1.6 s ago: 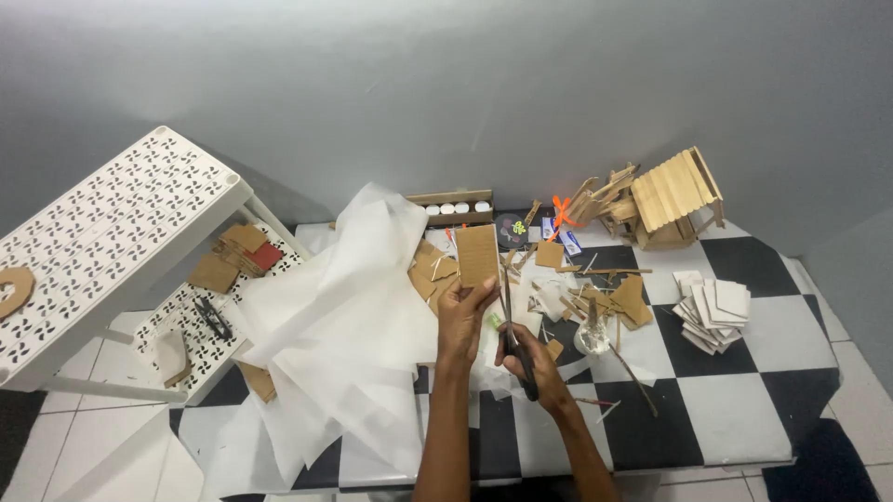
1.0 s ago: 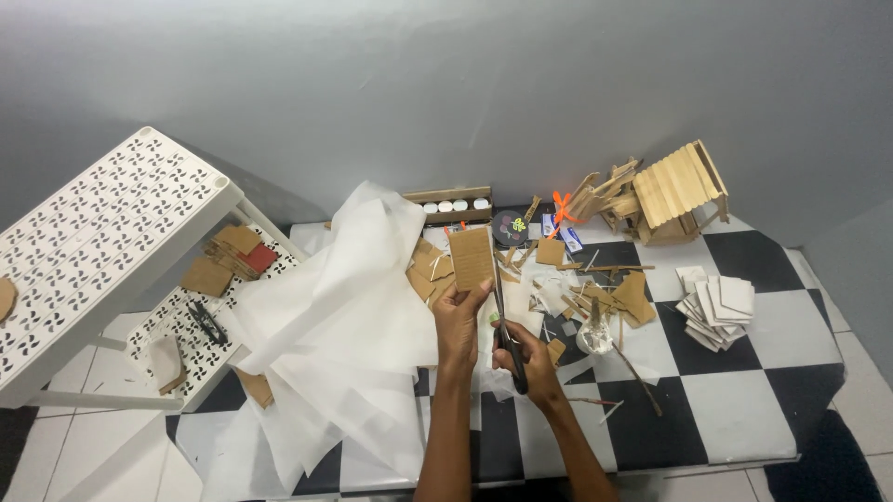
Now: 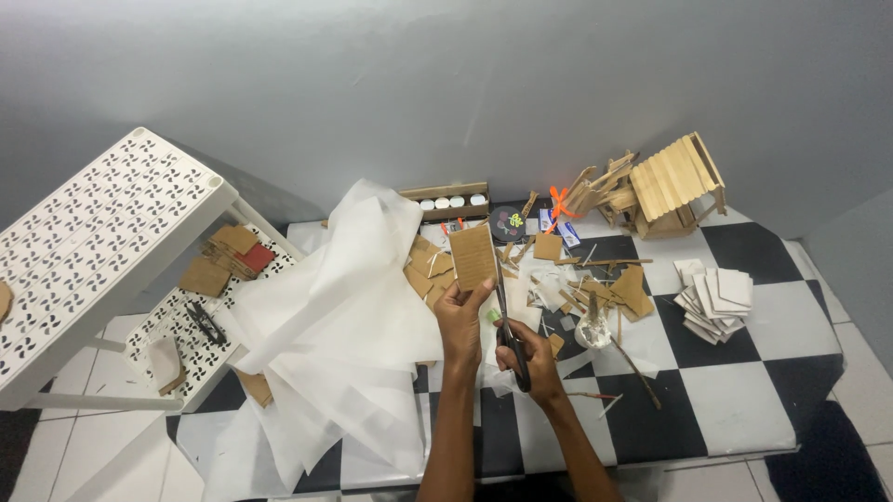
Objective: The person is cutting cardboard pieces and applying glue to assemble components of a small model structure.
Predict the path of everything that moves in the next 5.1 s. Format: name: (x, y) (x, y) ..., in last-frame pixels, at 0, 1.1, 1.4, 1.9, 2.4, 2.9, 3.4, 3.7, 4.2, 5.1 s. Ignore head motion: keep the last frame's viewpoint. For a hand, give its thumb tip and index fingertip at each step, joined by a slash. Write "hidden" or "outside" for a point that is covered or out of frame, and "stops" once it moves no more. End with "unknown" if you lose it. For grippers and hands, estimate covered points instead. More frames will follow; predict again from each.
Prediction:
small rectangular cardboard piece: (473, 258) (479, 262) (491, 268) (488, 268) (485, 274) (484, 274) stops
black-handled scissors: (507, 321) (508, 319) (513, 313) (513, 311) (511, 316) (511, 317) (515, 313) (516, 312) (516, 314) (543, 280)
left hand: (495, 283)/(485, 275) (501, 286)/(490, 277) (510, 296)/(500, 284) (505, 298)/(495, 283) (487, 267)/(482, 258) (494, 262)/(486, 257) (502, 266)/(493, 263) (504, 266)/(494, 261) (504, 271)/(494, 263) (487, 286)/(482, 273)
right hand: (498, 348)/(494, 325) (496, 341)/(497, 323) (499, 329)/(498, 312) (500, 328)/(500, 315) (499, 335)/(501, 320) (500, 336)/(498, 319) (503, 331)/(502, 315) (502, 329)/(503, 314) (502, 330)/(505, 317) (515, 309)/(534, 283)

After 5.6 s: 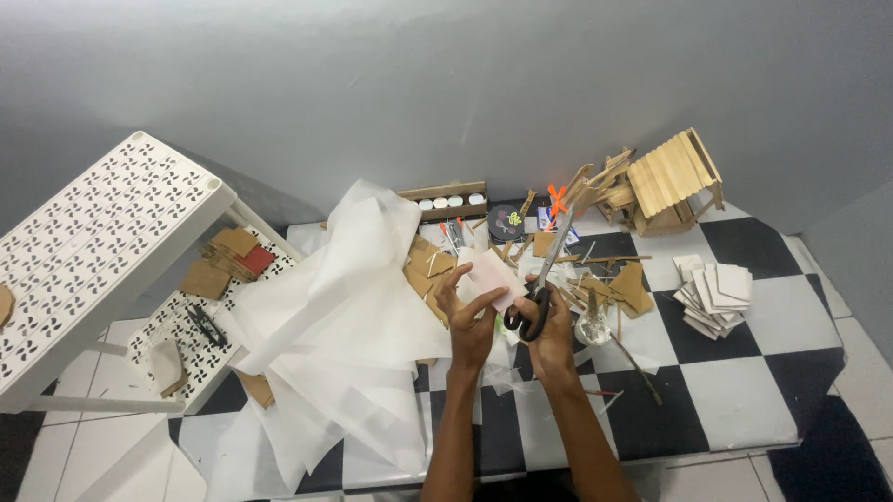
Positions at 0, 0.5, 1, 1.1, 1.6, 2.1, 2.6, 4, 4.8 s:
small rectangular cardboard piece: (495, 280) (496, 274) (478, 269) (469, 267) (459, 271) (469, 273) (469, 277) (493, 304) (501, 289)
black-handled scissors: (543, 278) (539, 273) (493, 304) (526, 294) (506, 325) (509, 328) (520, 331) (527, 358) (526, 335)
left hand: (503, 296)/(509, 291) (445, 285)/(462, 275) (482, 284)/(484, 284) (475, 276)/(470, 289) (486, 281)/(475, 280) (498, 281)/(483, 271) (476, 289)/(472, 284) (513, 324)/(503, 314) (518, 311)/(509, 304)
right hand: (516, 300)/(528, 276) (516, 293)/(533, 267) (504, 311)/(506, 293) (506, 311)/(524, 287) (493, 353)/(494, 321) (497, 354)/(495, 323) (511, 362)/(506, 330) (511, 378)/(512, 354) (512, 351)/(513, 335)

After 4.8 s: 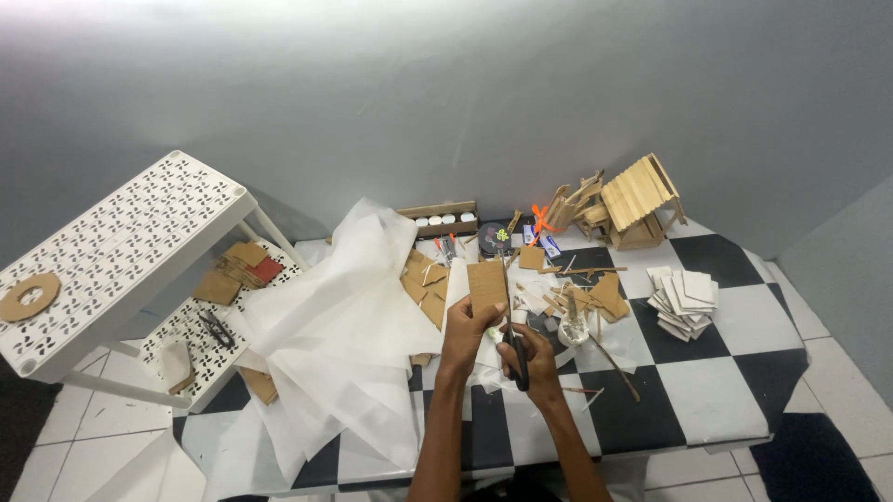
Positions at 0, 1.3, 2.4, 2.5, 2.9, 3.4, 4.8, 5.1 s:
small rectangular cardboard piece: (488, 287) (454, 282) (465, 279) (465, 280) (468, 281) (465, 281) (454, 281) (457, 280)
black-handled scissors: (512, 332) (498, 322) (498, 323) (498, 323) (501, 324) (499, 322) (491, 319) (495, 315)
left hand: (504, 305)/(496, 302) (463, 287)/(456, 275) (476, 290)/(460, 283) (478, 292)/(461, 286) (487, 292)/(464, 284) (488, 290)/(462, 283) (473, 285)/(457, 285) (463, 288)/(460, 296)
right hand: (499, 346)/(500, 333) (487, 343)/(485, 322) (484, 343)/(483, 323) (486, 342)/(484, 324) (488, 341)/(488, 324) (488, 339)/(488, 324) (480, 340)/(481, 324) (485, 335)/(485, 318)

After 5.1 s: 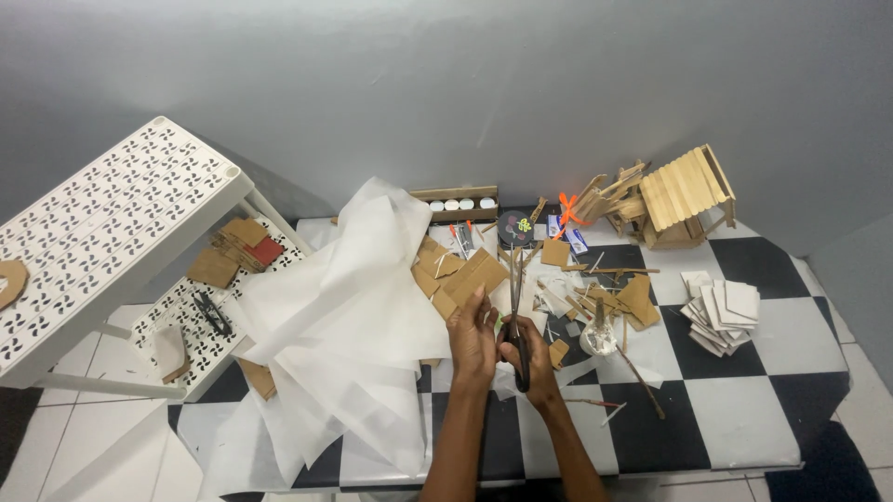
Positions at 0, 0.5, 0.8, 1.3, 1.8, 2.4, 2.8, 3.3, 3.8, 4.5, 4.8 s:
small rectangular cardboard piece: (474, 279) (497, 277) (501, 280) (506, 304) (492, 318) (505, 280) (478, 243) (484, 238) (481, 247) stops
black-handled scissors: (515, 319) (548, 301) (552, 285) (564, 282) (539, 284) (560, 276) (546, 270) (530, 295) (517, 300) stops
left hand: (481, 289)/(478, 297) (499, 292)/(502, 303) (507, 293)/(503, 280) (508, 301)/(498, 286) (500, 307)/(504, 316) (471, 298)/(485, 279) (489, 252)/(488, 252) (510, 254)/(491, 248) (509, 262)/(482, 252) stops
right hand: (503, 342)/(503, 321) (533, 320)/(534, 299) (524, 311)/(542, 281) (529, 305)/(560, 274) (512, 318)/(528, 282) (533, 284)/(552, 272) (517, 291)/(535, 273) (503, 325)/(506, 301) (500, 327)/(503, 306) stops

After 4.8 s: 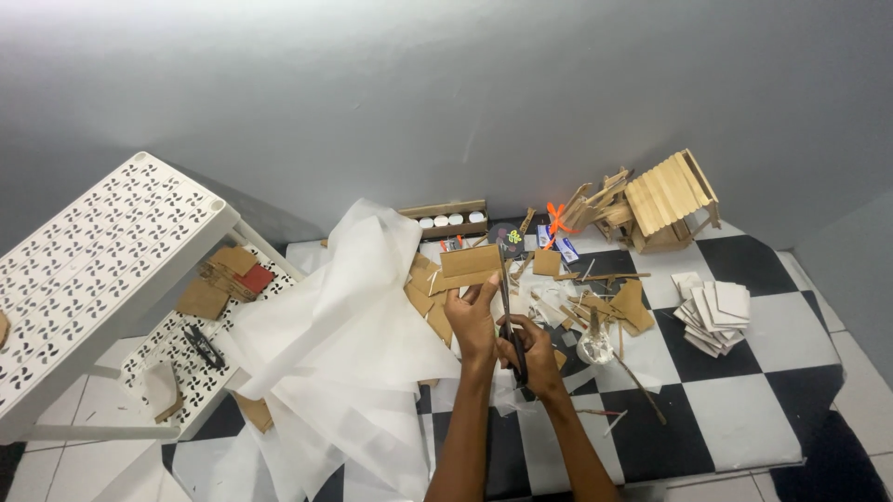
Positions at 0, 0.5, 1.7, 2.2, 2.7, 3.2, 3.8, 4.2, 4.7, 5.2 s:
small rectangular cardboard piece: (472, 265) (469, 258) (460, 289) (471, 303) (428, 326) (436, 327) (460, 313) (474, 286) (463, 289) (483, 287)
black-handled scissors: (509, 321) (454, 277) (584, 316) (584, 307) (565, 327) stops
small white foam sheet: (478, 324) (478, 324) (478, 324) (478, 324) (478, 324) (538, 310) (613, 303) (607, 313) (589, 291) (603, 300)
left hand: (498, 280)/(473, 271) (492, 273)/(472, 266) (469, 293)/(468, 297) (479, 310)/(478, 319) (431, 326)/(423, 311) (425, 352)/(419, 318) (456, 319)/(459, 303) (494, 282)/(482, 276) (475, 291)/(468, 282) (497, 295)/(482, 279)
right hand: (498, 341)/(498, 325) (488, 318)/(492, 302) (511, 328)/(530, 312) (538, 314)/(541, 306) (467, 341)/(488, 321) (475, 323)/(486, 329) (536, 275)/(531, 288) (525, 286)/(521, 295) (549, 282)/(542, 291) (543, 277)/(536, 285)

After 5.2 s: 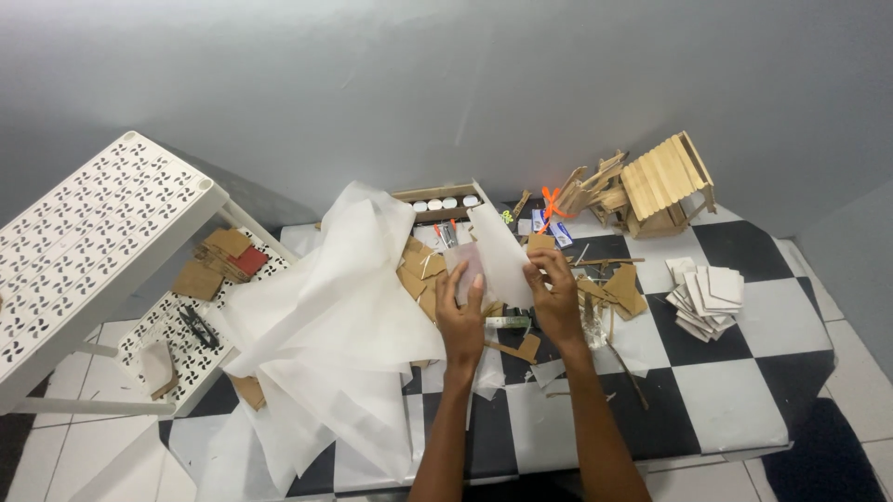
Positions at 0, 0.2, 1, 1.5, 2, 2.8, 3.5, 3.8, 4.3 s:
small rectangular cardboard piece: (467, 271) (470, 271) (471, 204) (463, 265) (473, 273) (487, 284) (489, 282) stops
small white foam sheet: (498, 257) (497, 258) (497, 205) (493, 256) stops
left hand: (480, 279)/(467, 262) (489, 281)/(460, 261) (508, 223)/(466, 190) (482, 277)/(446, 250) (495, 288)/(455, 255) (467, 287)/(472, 272) (476, 282)/(475, 268) (484, 288)/(472, 269) (486, 288)/(470, 267)
right hand: (526, 261)/(521, 269) (524, 261)/(515, 269) (545, 268)/(501, 267) (526, 284)/(528, 275) (513, 276)/(521, 269) (508, 280)/(516, 264) (501, 289)/(511, 278) (508, 282)/(517, 271) (510, 285)/(517, 273)

